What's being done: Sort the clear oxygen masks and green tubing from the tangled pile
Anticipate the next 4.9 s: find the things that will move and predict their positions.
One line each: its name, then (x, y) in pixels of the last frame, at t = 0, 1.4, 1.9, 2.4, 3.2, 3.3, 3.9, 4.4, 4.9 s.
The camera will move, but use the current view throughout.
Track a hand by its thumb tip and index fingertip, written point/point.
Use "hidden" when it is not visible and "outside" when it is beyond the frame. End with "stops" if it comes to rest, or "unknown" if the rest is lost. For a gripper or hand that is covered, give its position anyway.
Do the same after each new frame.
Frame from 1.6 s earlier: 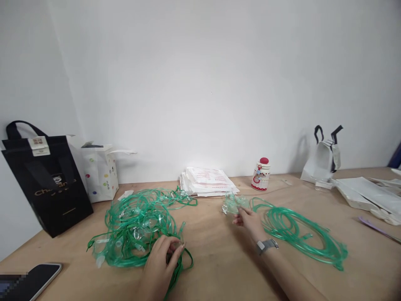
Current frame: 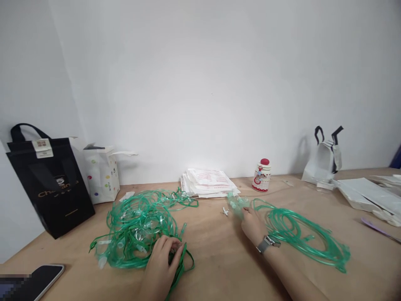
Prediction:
clear oxygen mask: (180, 197) hidden hidden (200, 247) (201, 258) (200, 259) (192, 255) (212, 221) (198, 251)
green elastic strap: (185, 261) (155, 270) hidden hidden (186, 281) stops
green elastic strap: hidden hidden (188, 233) (187, 241) (193, 241) (192, 241) (189, 235) (186, 228) (183, 258)
left hand: (182, 245)/(182, 247) (189, 244)/(181, 234) (197, 255)/(191, 232) (190, 255)/(186, 230) (196, 260)/(193, 260) (194, 257)/(194, 261) (185, 252)/(188, 260) (172, 236)/(172, 242) (194, 264)/(190, 233)

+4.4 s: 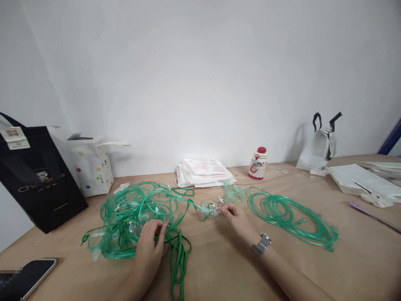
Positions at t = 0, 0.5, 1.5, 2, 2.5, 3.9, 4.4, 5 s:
clear oxygen mask: (209, 210) (194, 239) (187, 240) (189, 244) (190, 245) (188, 238) (183, 232) (187, 232)
green elastic strap: (182, 217) (179, 247) (174, 244) (178, 252) hidden (174, 244) (171, 243) (189, 249)
small metal nose clip: hidden hidden hidden hidden hidden (198, 247) (215, 208) (220, 199)
left hand: (167, 226)/(168, 231) (190, 251)/(186, 223) (191, 252)/(183, 231) (193, 258)/(187, 236) (189, 255)/(190, 233) (189, 245)/(184, 233) (190, 243)/(174, 233) (188, 238)/(192, 233)
right hand: (217, 207)/(222, 215) (203, 230)/(206, 239) (200, 243)/(197, 237) (201, 244)/(200, 241) (197, 242)/(201, 245) (200, 248)/(203, 256) (216, 207)/(215, 214) (197, 233)/(193, 228)

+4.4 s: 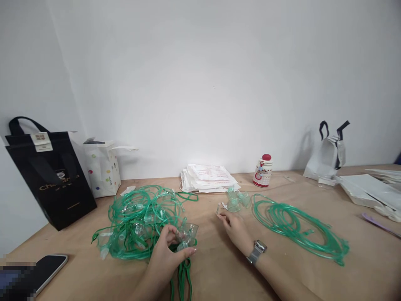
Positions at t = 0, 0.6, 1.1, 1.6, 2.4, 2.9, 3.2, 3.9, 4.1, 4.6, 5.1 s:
clear oxygen mask: (187, 236) (191, 236) (193, 239) (190, 233) (190, 238) (192, 240) (192, 238) (185, 236) (192, 242) (196, 238) (199, 242)
green elastic strap: (175, 246) (193, 253) (197, 263) (195, 247) (194, 249) (196, 250) (200, 254) (190, 262) stops
small metal nose clip: (219, 214) (224, 205) stops
left hand: (194, 247)/(178, 236) (192, 241)/(196, 238) (187, 238)/(195, 240) (189, 239)/(191, 227) (188, 242)/(191, 229) (190, 245)/(193, 231) (188, 239)/(191, 231) (187, 243)/(183, 224) (189, 249)/(188, 229) (188, 251)/(189, 227) (189, 252)/(190, 256)
right hand: (220, 213)/(219, 220) (201, 237)/(197, 232) (197, 253)/(202, 248) (199, 236)/(202, 249) (199, 247)/(199, 248) (199, 248)/(203, 249) (200, 258)/(205, 254) (205, 225)/(202, 226) (196, 246)/(192, 230) (201, 234)/(208, 245) (202, 232)/(209, 243)

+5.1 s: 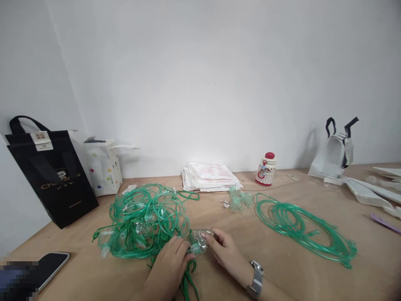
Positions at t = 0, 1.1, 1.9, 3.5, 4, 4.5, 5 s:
clear oxygen mask: (200, 242) (201, 237) (203, 239) (232, 216) (238, 224) (228, 212) (228, 212)
green elastic strap: (191, 264) (195, 263) (194, 287) (181, 269) (181, 269) (191, 275) (187, 254)
left hand: (189, 251)/(191, 256) (192, 244)/(193, 263) (195, 246)/(193, 267) (177, 238)/(178, 233) (172, 238)/(170, 228) (197, 265)/(200, 251) (175, 238)/(181, 226)
right hand: (203, 232)/(210, 243) (205, 227)/(208, 239) (205, 224)/(210, 238) (227, 213)/(225, 203) (237, 209)/(237, 213) (211, 222)/(203, 236) (202, 242)/(201, 240)

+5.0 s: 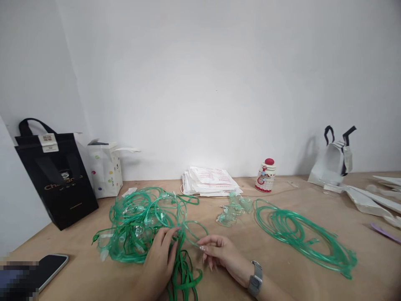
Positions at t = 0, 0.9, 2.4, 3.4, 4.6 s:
green oxygen tube: (196, 232) (203, 218) (194, 182) (190, 190) (251, 147)
right hand: (201, 247)/(200, 245) (210, 231)/(212, 215) (201, 177)/(202, 187) (193, 188)/(186, 192) (285, 140)/(281, 139)

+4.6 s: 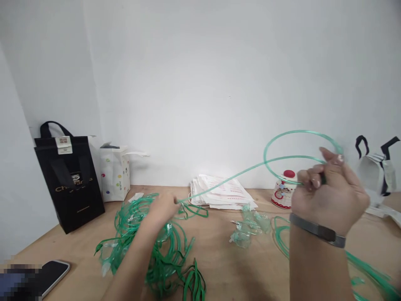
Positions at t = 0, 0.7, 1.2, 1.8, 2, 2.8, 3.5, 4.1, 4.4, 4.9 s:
green oxygen tube: (276, 159) (212, 173) (204, 175) (203, 166) (202, 170) (196, 201) (208, 188) (198, 201) (213, 195) (217, 185)
left hand: (182, 201)/(180, 207) (187, 174)/(188, 178) (177, 175)/(176, 173) (175, 167)/(179, 184) (182, 169)/(189, 178) (185, 186)/(191, 175) (171, 180)/(167, 192) (168, 168)/(169, 178) (129, 166)/(128, 170) (185, 185)/(183, 194)
right hand: (325, 153)/(320, 152) (227, 170)/(219, 160) (213, 174)/(212, 186) (229, 166)/(225, 176) (225, 164)/(229, 184) (188, 204)/(190, 173) (222, 168)/(223, 183) (207, 199)/(199, 173) (226, 177)/(226, 183) (254, 152)/(250, 159)

